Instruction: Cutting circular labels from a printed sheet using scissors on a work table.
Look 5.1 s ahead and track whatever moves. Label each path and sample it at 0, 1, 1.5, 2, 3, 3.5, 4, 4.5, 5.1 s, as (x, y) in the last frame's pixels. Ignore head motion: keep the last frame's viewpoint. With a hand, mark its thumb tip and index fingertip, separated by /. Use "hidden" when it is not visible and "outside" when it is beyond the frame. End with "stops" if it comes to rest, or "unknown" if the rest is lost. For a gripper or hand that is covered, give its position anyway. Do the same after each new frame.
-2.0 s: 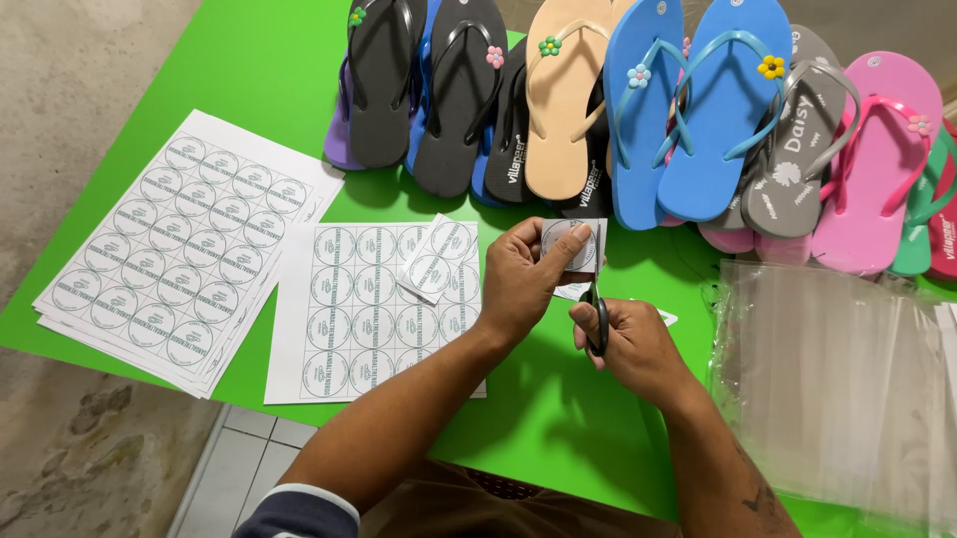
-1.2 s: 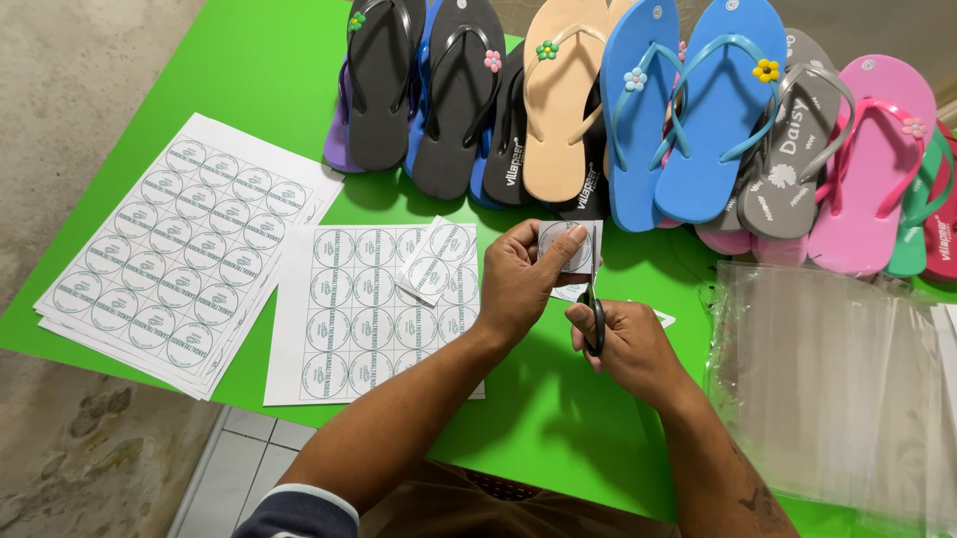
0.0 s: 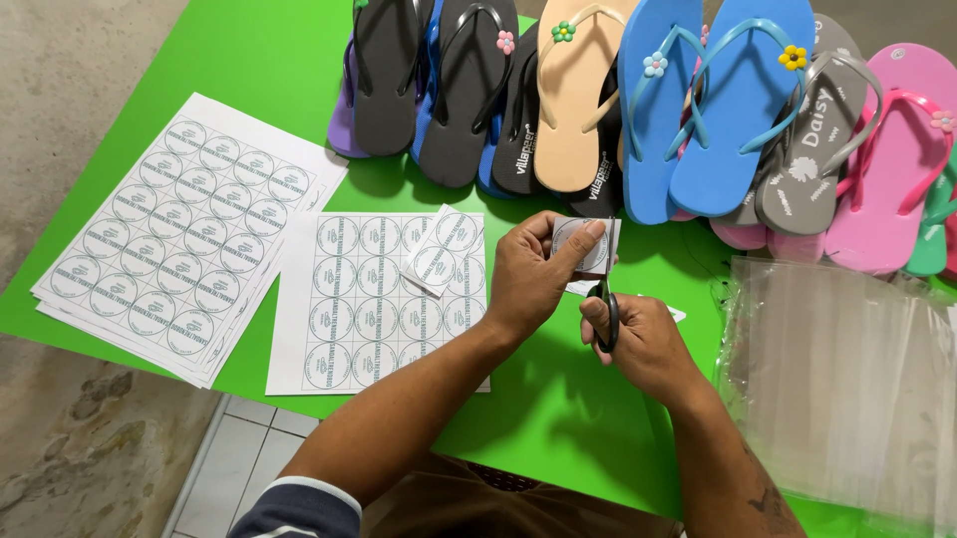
black-handled scissors: (606, 294) (602, 295) (609, 294) (609, 292) (606, 290) (628, 279) (729, 264) (702, 262) (699, 263)
small square printed label: (583, 245) (582, 245) (587, 252) (589, 253) (590, 249) (599, 256) (584, 259) (581, 263) (625, 253)
left hand: (598, 223)/(587, 237) (602, 220)/(591, 233) (600, 229)/(592, 239) (603, 227)/(593, 238) (603, 228)/(593, 239) (615, 232)/(610, 240) (597, 239)/(588, 244) (601, 249)/(593, 253) (603, 220)/(589, 214)
right hand: (582, 292)/(583, 344) (578, 294)/(579, 346) (585, 292)/(586, 342) (585, 288)/(584, 340) (580, 294)/(587, 347) (607, 270)/(587, 324) (728, 248)/(665, 249) (664, 247)/(680, 274) (635, 265)/(676, 256)

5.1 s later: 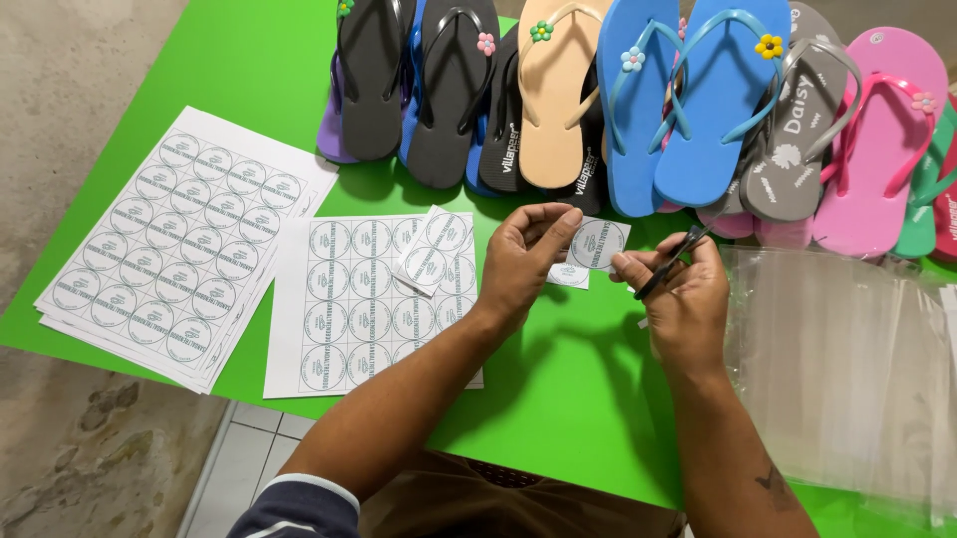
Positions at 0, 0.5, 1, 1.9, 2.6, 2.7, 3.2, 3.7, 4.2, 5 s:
black-handled scissors: (680, 253) (673, 251) (667, 255) (635, 252) (648, 248) (643, 250) (654, 249) (649, 263) (643, 250) (669, 242)
small square printed label: (598, 244) (592, 247) (581, 244) (563, 258) (566, 264) (565, 263) (571, 273) stops
left hand: (583, 213)/(572, 208) (583, 236)/(571, 214) (579, 231)/(575, 228) (548, 250)/(541, 241) (549, 264)/(551, 251) (550, 265)/(551, 249) (547, 262)/(549, 246) (642, 325)/(638, 234) (630, 304)/(630, 250) (437, 239)/(389, 232)
right hand: (617, 256)/(659, 247) (616, 254)/(660, 245) (605, 257)/(649, 242) (591, 260)/(628, 255) (607, 248)/(643, 245) (600, 254)/(633, 247) (617, 232)/(641, 238) (607, 253)/(603, 295) (598, 265)/(593, 282) (620, 250)/(620, 262)

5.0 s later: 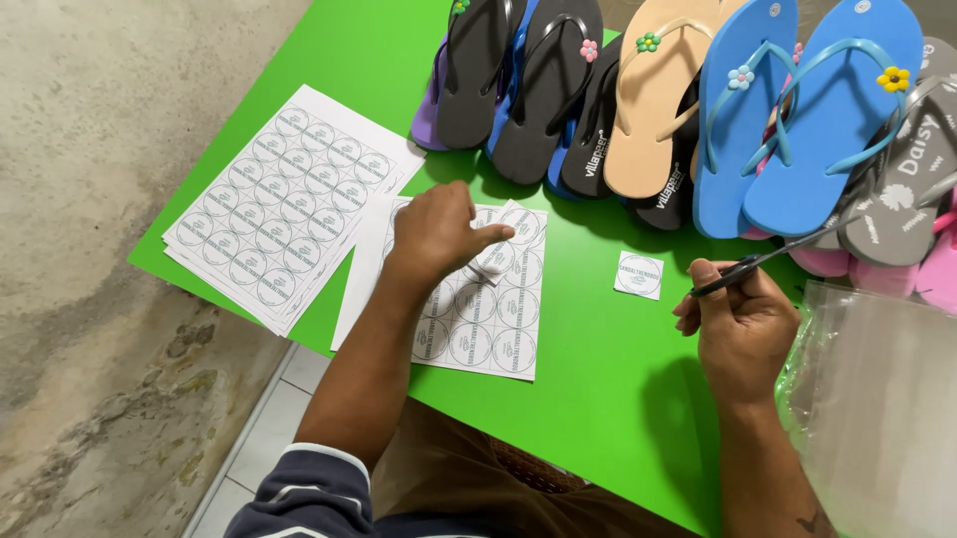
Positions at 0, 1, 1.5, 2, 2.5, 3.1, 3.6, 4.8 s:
black-handled scissors: (755, 263) (776, 274) (805, 275) (814, 276) (817, 276) (812, 278) (814, 279) (652, 300)
printed label strip piece: (505, 244) (640, 259) (694, 237) (698, 245) (693, 249) (688, 248) (686, 245) (660, 212)
left hand: (515, 230)/(470, 218) (622, 271)/(612, 266) (654, 206)/(653, 215) (683, 242)/(672, 249) (690, 250)/(678, 252) (682, 245)/(668, 250) (677, 243)/(664, 249) (650, 207)/(642, 214)
right hand: (701, 264)/(698, 277) (702, 268)/(757, 256) (748, 254)/(801, 259) (756, 255)/(807, 260) (756, 256)/(804, 259) (746, 257)/(796, 257) (744, 259)/(796, 257) (636, 305)/(625, 340)

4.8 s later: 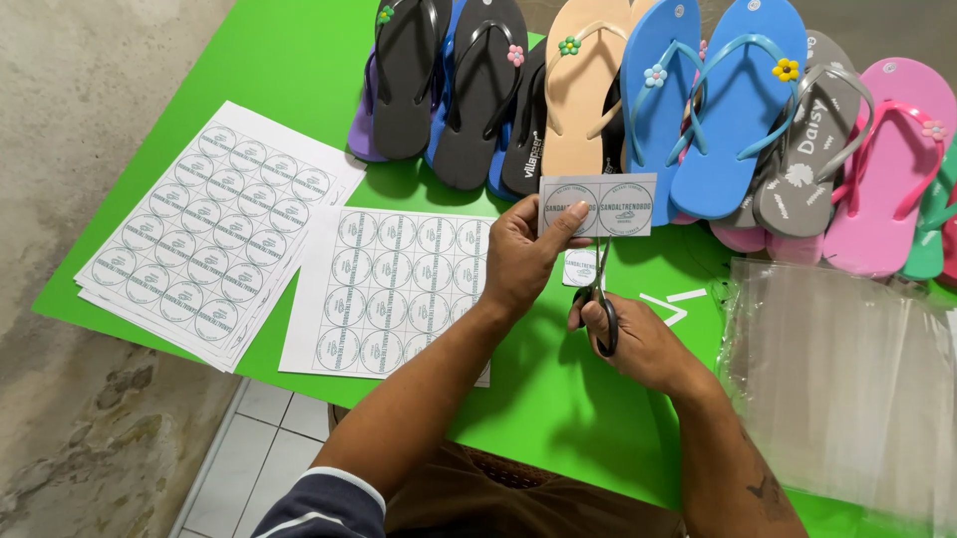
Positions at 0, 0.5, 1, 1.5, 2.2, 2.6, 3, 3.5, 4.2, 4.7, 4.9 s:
printed label strip piece: (597, 206) (608, 219) (610, 223) (609, 223) (606, 220) (604, 217) (604, 216) (603, 214) (598, 221) stops
left hand: (586, 204)/(579, 210) (594, 215)/(586, 226) (596, 216)/(587, 230) (596, 218)/(587, 231) (594, 214)/(585, 226) (593, 214)/(585, 225) (591, 213)/(583, 224) (592, 211)/(584, 221) stops

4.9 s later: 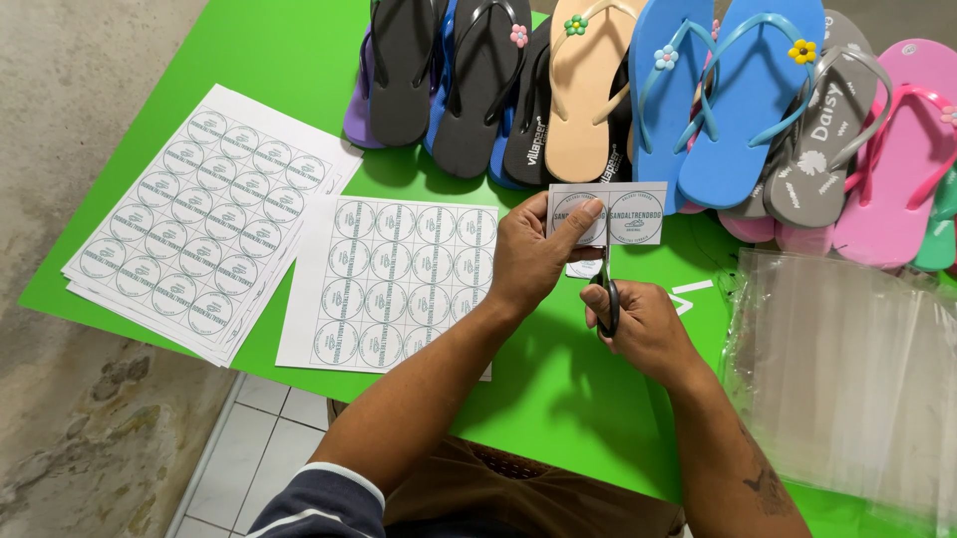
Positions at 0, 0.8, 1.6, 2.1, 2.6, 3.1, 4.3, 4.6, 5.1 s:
printed label strip piece: (607, 214) (605, 217) (608, 222) (608, 221) (602, 222) (614, 234) stops
left hand: (597, 202)/(591, 207) (598, 200)/(590, 207) (603, 202)/(595, 211) (603, 201)/(594, 210) (601, 201)/(593, 214) (606, 213)/(596, 222) (602, 212)/(595, 219) (610, 217)/(605, 222) (607, 217)/(602, 222)

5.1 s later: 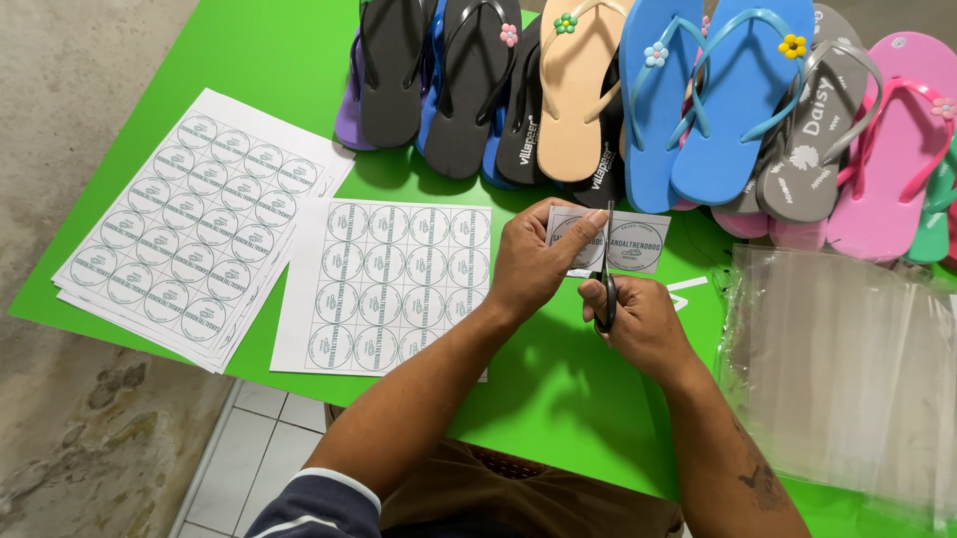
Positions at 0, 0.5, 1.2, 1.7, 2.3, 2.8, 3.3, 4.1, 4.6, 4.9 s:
black-handled scissors: (604, 275) (602, 275) (598, 277) (590, 299) (727, 255) (741, 256) (744, 255) (733, 259) (664, 253) (608, 275)
printed label strip piece: (606, 239) (604, 239) (600, 244) (555, 197) (612, 253) (644, 251) (639, 238) (630, 241) (602, 211) (576, 193)
small square printed label: hidden hidden hidden hidden hidden (548, 223) (530, 236) (496, 259) stops
left hand: (599, 217)/(595, 222) (599, 217)/(593, 221) (609, 236)/(582, 208) (561, 188)/(533, 173) (614, 251)/(601, 220) (573, 221)/(565, 219) (514, 239)/(497, 193) (618, 250)/(607, 253) (604, 217)/(595, 228) (571, 202)/(568, 213)
right hand: (582, 277)/(584, 323) (580, 277)/(584, 323) (575, 279)/(587, 328) (564, 309)/(590, 340) (642, 240)/(686, 224) (665, 241)/(709, 228) (667, 234)/(701, 224) (659, 238)/(694, 227) (630, 248)/(622, 272) (603, 277)/(576, 312)

